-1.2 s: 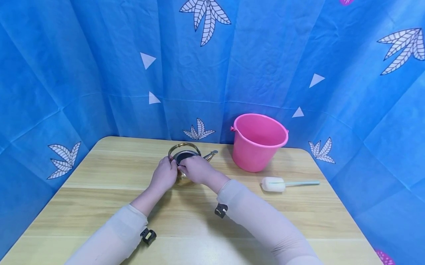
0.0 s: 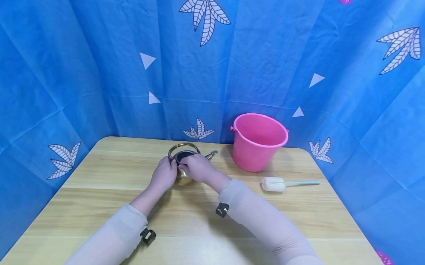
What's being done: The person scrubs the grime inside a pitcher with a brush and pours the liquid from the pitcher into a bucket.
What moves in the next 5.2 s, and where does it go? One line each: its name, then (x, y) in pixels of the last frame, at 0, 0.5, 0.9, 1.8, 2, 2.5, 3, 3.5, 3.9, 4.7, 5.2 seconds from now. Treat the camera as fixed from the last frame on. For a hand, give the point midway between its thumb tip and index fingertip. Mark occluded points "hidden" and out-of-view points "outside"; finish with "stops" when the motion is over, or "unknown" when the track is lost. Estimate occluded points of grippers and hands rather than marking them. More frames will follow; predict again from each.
small metal strainer basket: (186, 157) (186, 157) (186, 156) (186, 153) (187, 153) (188, 152) (189, 153) (190, 155) (193, 157) (195, 161) (199, 164)
right hand: (177, 168) (178, 168) (178, 167) (178, 164) (179, 164) (180, 164) (180, 165) (182, 168) (185, 172) (189, 177) (193, 180)

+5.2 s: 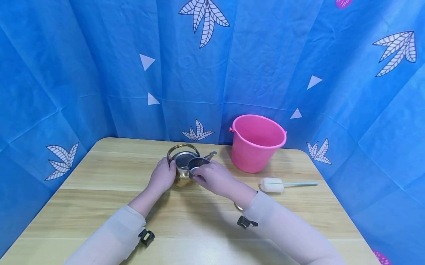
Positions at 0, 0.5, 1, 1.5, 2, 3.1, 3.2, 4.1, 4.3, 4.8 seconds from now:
small metal strainer basket: (198, 165) (201, 168) (205, 172) (207, 175) (210, 179) (213, 186) (213, 186) (215, 191) stops
right hand: (192, 181) (196, 183) (200, 186) (202, 190) (204, 193) (209, 200) (210, 200) (212, 206) (213, 206) (215, 208)

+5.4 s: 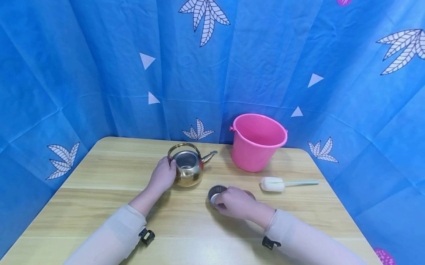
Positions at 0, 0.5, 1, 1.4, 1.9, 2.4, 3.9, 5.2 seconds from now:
right hand: (217, 211) (218, 212) (219, 213) (219, 213) (215, 211) (216, 206) (226, 197) (246, 187)

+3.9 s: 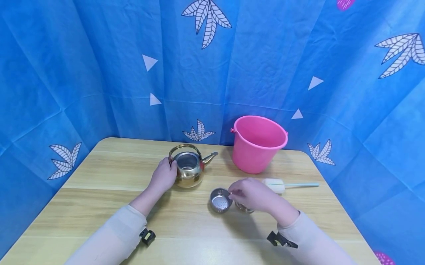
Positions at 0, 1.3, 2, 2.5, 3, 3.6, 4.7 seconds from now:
right hand: (227, 198) (247, 187) (259, 179) (269, 175) (278, 174) (284, 174) (290, 182)

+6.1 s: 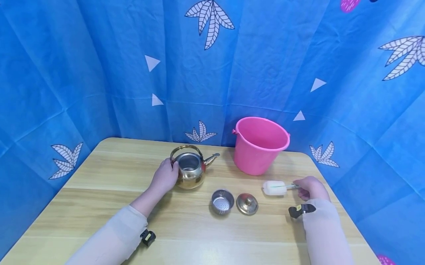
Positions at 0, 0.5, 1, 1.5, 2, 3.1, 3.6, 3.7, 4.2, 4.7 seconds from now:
white sponge brush with mint handle: hidden hidden (291, 188) (292, 185) (293, 181) (297, 173) (298, 169) (297, 168) (295, 165) (290, 161)

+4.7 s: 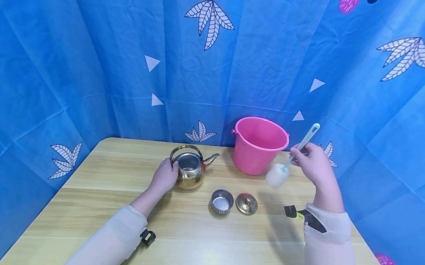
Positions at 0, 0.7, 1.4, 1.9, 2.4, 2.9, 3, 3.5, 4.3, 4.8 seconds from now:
white sponge brush with mint handle: (290, 161) (281, 156) (272, 151) (265, 146) (258, 142) (250, 138) (247, 137) (230, 141) (216, 141) (209, 145)
right hand: (290, 149) (282, 144) (274, 140) (268, 137) (262, 133) (254, 130) (251, 130) (233, 133) (217, 135) (208, 139)

